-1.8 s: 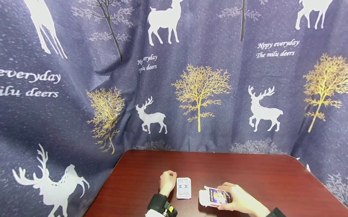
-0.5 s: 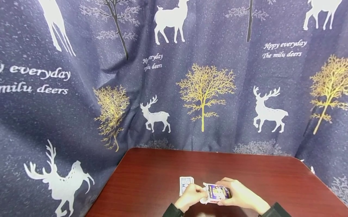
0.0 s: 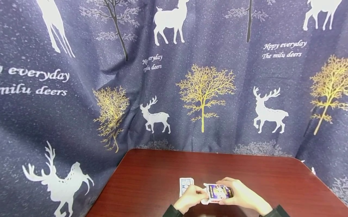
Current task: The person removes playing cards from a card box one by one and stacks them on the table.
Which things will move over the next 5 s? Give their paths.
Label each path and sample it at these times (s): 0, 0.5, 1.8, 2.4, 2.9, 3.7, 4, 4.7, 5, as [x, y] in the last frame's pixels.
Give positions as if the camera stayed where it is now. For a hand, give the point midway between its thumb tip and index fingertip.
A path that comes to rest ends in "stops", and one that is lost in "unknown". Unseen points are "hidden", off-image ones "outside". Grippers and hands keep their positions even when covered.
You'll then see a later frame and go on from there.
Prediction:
purple playing card box: [219, 192] [220, 189] [222, 183] [223, 183] [220, 185] stops
blue-backed playing card: hidden [210, 186] [210, 178] [209, 175] [201, 173] [187, 181] [188, 182] [191, 183] [191, 183]
left hand: [207, 199] [205, 195] [199, 190] [192, 184] [188, 175] [179, 179] [178, 179] [179, 179] [196, 187]
right hand: [217, 195] [218, 191] [219, 184] [221, 184] [218, 187] [221, 186] [221, 186] stops

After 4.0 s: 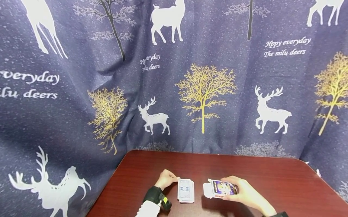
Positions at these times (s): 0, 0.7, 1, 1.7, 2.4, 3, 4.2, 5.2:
blue-backed playing card: hidden hidden hidden hidden hidden [206, 191] [191, 179] [183, 188]
left hand: [178, 182] [179, 182] [196, 191] [206, 197] [206, 199] [202, 198] [179, 177] [176, 180]

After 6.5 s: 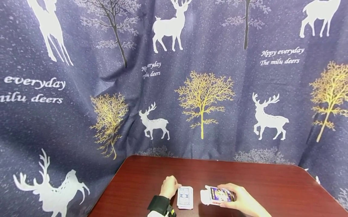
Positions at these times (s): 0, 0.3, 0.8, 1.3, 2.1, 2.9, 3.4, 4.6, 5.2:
left hand: [179, 187] [178, 187] [179, 187] [184, 189] [205, 202] [202, 200] [203, 198] [206, 200] [195, 197]

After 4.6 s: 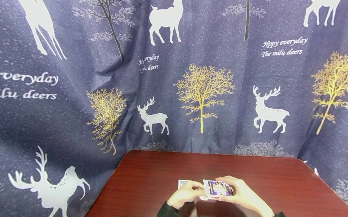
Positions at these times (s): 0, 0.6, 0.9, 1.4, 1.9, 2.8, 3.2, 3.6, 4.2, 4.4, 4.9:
blue-backed playing card: [206, 187] [203, 185] [201, 184] [202, 183] [200, 182] [201, 180] [193, 182] [184, 181] [183, 185] stops
left hand: [206, 195] [195, 192] [191, 191] [192, 189] [191, 185] [191, 179] [185, 175] [178, 174] [181, 179] stops

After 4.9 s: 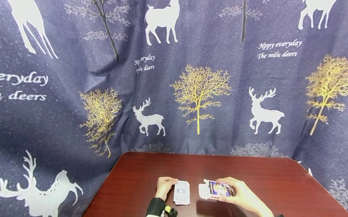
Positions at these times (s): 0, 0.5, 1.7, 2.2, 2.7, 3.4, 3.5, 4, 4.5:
left hand: [176, 182] [176, 182] [196, 189] [203, 199] [202, 200] [193, 193] [194, 194] [193, 193] [186, 188]

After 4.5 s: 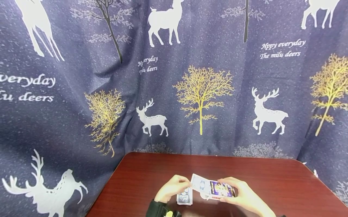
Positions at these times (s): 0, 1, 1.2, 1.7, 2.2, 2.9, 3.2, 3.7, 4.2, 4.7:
blue-backed playing card: [201, 184] [199, 180] [197, 179] [184, 175] [181, 181] [183, 194] stops
left hand: [190, 188] [186, 181] [184, 179] [174, 173] [174, 174] [177, 183] [177, 182] [178, 184] [182, 180] [206, 195]

